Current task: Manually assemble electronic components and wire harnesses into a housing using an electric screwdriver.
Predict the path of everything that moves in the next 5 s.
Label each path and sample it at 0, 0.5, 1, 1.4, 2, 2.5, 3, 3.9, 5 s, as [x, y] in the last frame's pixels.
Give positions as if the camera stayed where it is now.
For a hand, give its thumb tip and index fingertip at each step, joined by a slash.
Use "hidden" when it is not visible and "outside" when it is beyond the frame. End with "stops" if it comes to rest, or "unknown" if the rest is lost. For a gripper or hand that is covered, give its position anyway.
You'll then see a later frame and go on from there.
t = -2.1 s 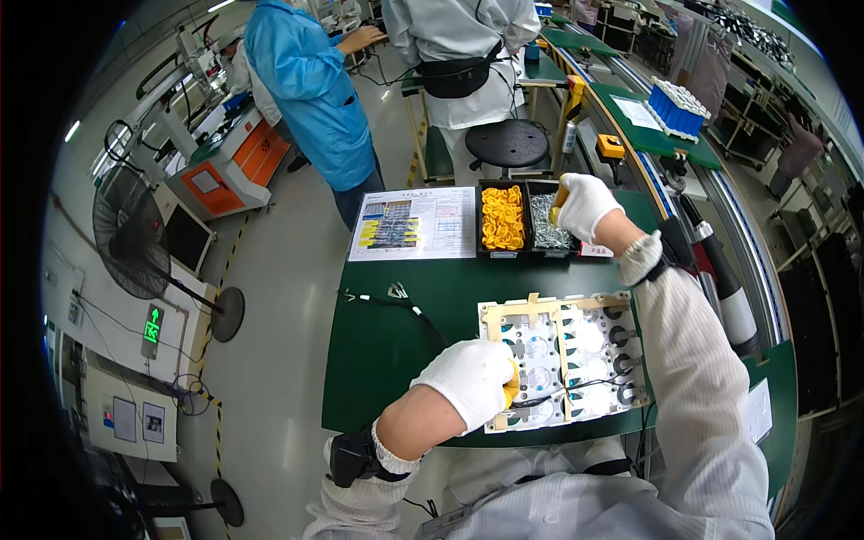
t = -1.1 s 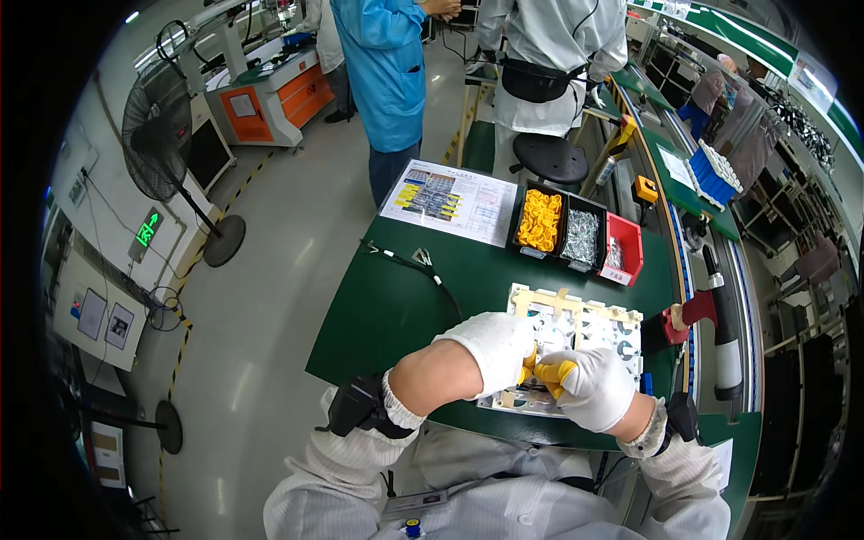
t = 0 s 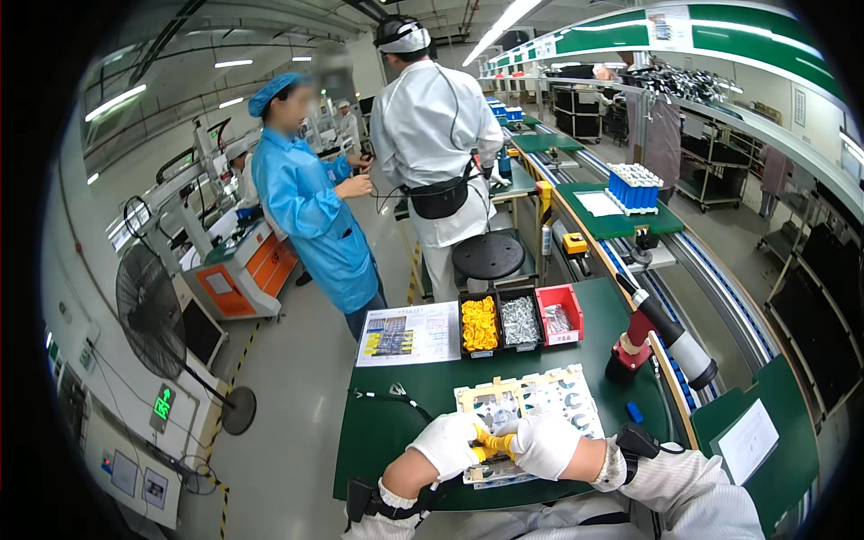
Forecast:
red, black and grey electric screwdriver: [656, 324] [656, 324] [656, 324] [656, 324] [656, 324] [666, 317] [592, 356] [583, 387] [623, 269]
left hand: [484, 450]/[485, 438] [484, 449]/[481, 439] [482, 451]/[478, 438] [480, 452]/[481, 440] [490, 446]/[490, 442] [492, 441]/[495, 437] [494, 441]/[493, 437] [497, 437]/[501, 432] [476, 433]/[476, 423]
right hand: [507, 445]/[495, 441] [503, 447]/[497, 442] [501, 451]/[502, 446] [495, 452]/[499, 446] [624, 385]/[631, 363] [639, 307]/[635, 305] [582, 401]/[571, 397] [573, 427]/[559, 418] [615, 316]/[609, 311]

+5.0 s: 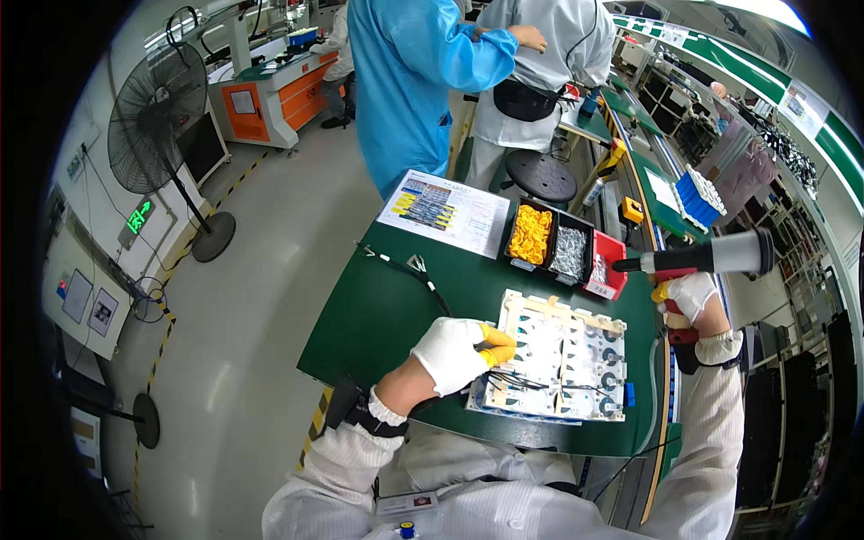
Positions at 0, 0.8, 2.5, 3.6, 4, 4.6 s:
red, black and grey electric screwdriver: [689, 262] [682, 329] [696, 324] stops
black wire harness with metal terminals: [440, 300] [434, 311] [522, 316] [564, 324] [579, 320] [558, 328]
left hand: [500, 351]/[501, 340] [418, 300]/[420, 296] [486, 318]/[485, 306] [547, 336]/[553, 319] [549, 332]/[553, 318] [541, 338]/[543, 321]
right hand: [661, 298]/[657, 290] [658, 338]/[660, 331] [578, 331]/[573, 320] [577, 340]/[574, 320] [608, 329]/[612, 314] [572, 357]/[574, 347]

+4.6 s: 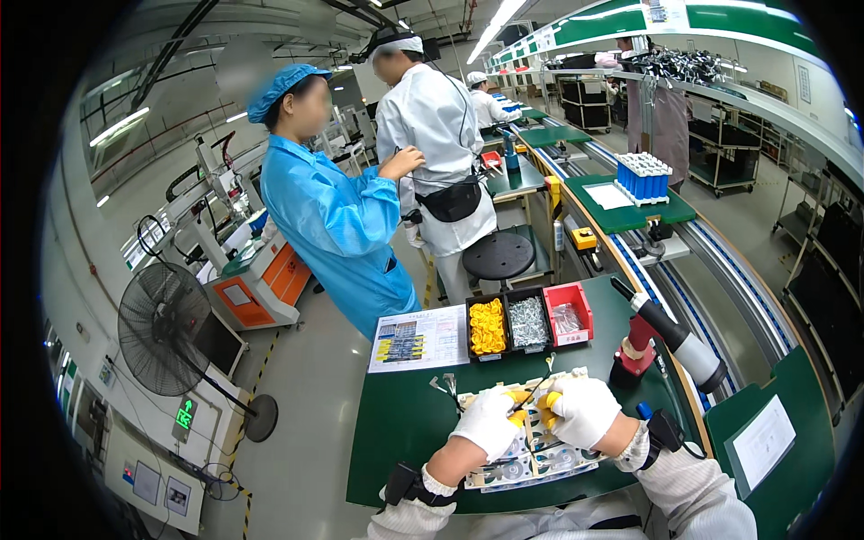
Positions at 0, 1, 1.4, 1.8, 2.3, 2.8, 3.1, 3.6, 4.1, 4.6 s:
black wire harness with metal terminals: [521, 401] [511, 394] [511, 403] [500, 397] [495, 392] [474, 399] [491, 395] [504, 403] [524, 409] [524, 405]
left hand: [521, 412]/[520, 396] [525, 408]/[522, 403] [524, 409]/[514, 400] [514, 415]/[526, 409] [509, 413]/[518, 397] [487, 410]/[495, 399] [522, 414]/[533, 399] [528, 426]/[526, 417] stops
right hand: [550, 417]/[549, 408] [553, 421]/[552, 403] [553, 331]/[548, 330] [535, 337]/[535, 331] [537, 337]/[534, 333] [505, 341]/[507, 338] [534, 317]/[541, 313] [578, 331]/[563, 328] [566, 397]/[561, 388] [559, 411]/[556, 405]

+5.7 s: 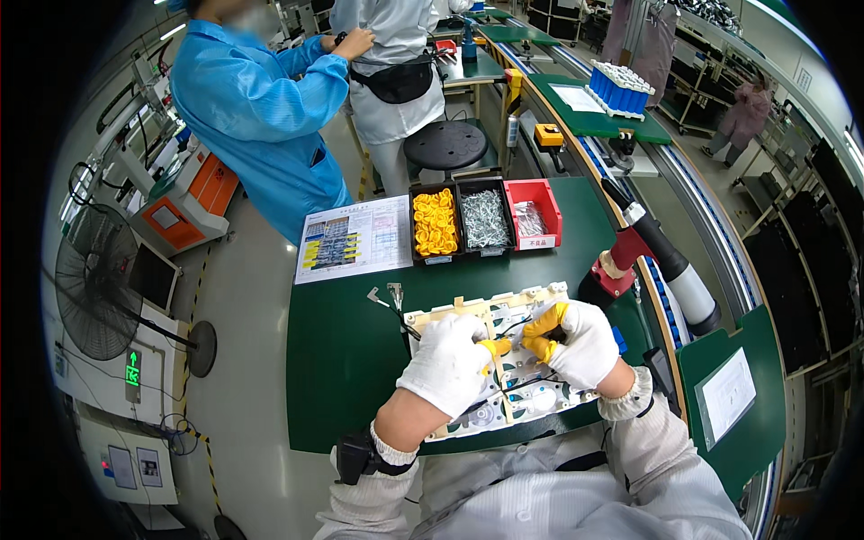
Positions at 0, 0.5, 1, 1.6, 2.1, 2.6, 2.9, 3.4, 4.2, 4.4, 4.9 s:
red, black and grey electric screwdriver: [649, 239] [649, 239] [649, 239] [649, 239] [649, 239] [649, 239] [650, 236] [649, 285] [625, 367] [614, 389] [610, 327]
black wire harness with metal terminals: [486, 336] [490, 338] [488, 335] [484, 339] [482, 333] [492, 317] [488, 318] [483, 328] [486, 330] [484, 328] [474, 329]
left hand: [482, 366]/[484, 356] [486, 365]/[487, 357] [486, 361]/[484, 357] [483, 358]/[485, 351] [489, 348]/[487, 339] [504, 342]/[496, 339] [499, 343]/[501, 334] [490, 351]/[486, 344] [492, 349]/[489, 343] [490, 347]/[486, 341] [482, 351]/[483, 338]
right hand: [532, 342]/[529, 334] [534, 343]/[533, 336] [533, 347]/[532, 341] [529, 348]/[522, 339] [527, 343]/[524, 336] [632, 281]/[646, 262] [614, 228]/[613, 225] [619, 299]/[608, 288] [599, 340]/[584, 311] [595, 330]/[582, 314] [557, 330]/[545, 316]

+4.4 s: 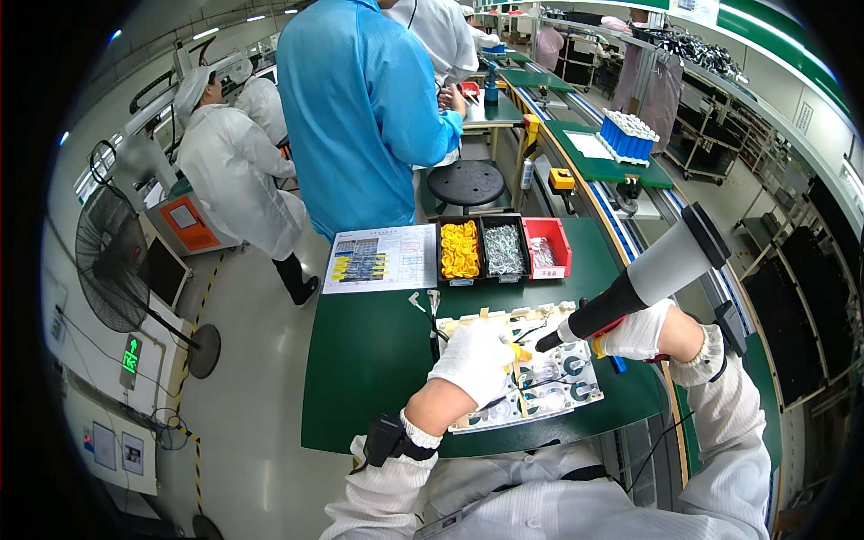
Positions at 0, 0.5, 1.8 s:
red, black and grey electric screwdriver: [621, 302] [610, 292] [651, 281]
right hand: [602, 340]/[592, 327] [571, 341]/[560, 329] [604, 276]/[609, 264]

